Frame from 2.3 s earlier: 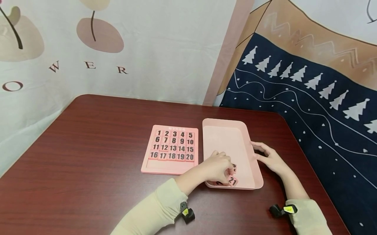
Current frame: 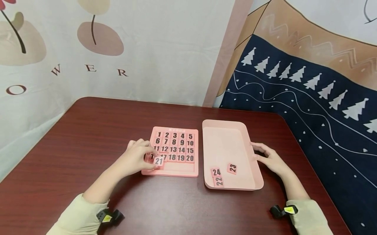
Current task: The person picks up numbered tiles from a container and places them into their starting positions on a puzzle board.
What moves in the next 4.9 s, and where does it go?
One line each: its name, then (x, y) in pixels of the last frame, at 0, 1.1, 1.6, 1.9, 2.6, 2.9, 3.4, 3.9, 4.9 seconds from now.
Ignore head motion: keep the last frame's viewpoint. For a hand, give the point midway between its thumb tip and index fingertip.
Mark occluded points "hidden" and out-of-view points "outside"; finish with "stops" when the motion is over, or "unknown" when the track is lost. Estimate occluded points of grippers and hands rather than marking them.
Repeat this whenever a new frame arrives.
pink number 21 tile: (159, 161) (154, 164) stops
pink number 22 tile: (219, 181) (219, 181) (219, 181) (219, 181) (219, 181) (219, 181) (220, 181) (221, 181) (214, 168)
left hand: (151, 163) (145, 165) (151, 166) (152, 165) (209, 172) (217, 181) (215, 183) (215, 183) (209, 171)

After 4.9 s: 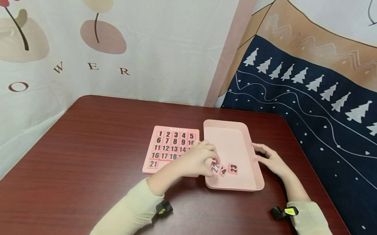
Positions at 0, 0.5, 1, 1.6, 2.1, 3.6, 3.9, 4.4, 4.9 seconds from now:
pink number 22 tile: (215, 168) (183, 164) (168, 165) (165, 164) (165, 163) (163, 164) stops
left hand: (210, 171) (179, 167) (163, 167) (159, 165) (161, 161) (161, 164) (177, 162) (211, 169) (230, 169)

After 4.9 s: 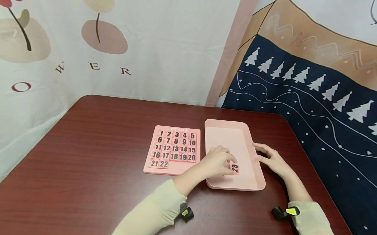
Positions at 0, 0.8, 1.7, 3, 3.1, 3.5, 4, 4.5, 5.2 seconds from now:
pink number 23 tile: (234, 168) (235, 169) (237, 169) (203, 157) (198, 157) (186, 159) (175, 164) stops
left hand: (231, 169) (230, 169) (229, 172) (195, 160) (191, 160) (178, 162) (167, 166) (165, 166) (170, 165)

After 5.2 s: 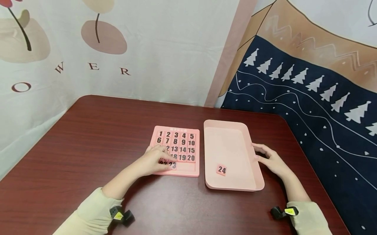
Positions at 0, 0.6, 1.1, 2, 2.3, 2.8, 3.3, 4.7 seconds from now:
pink number 24 tile: (221, 170) (221, 170) (221, 170) (222, 170) (224, 168) (214, 160) (197, 159) hidden
left hand: (169, 165) (190, 161) (219, 168) (217, 172) (219, 170) (208, 162) (190, 161) unknown

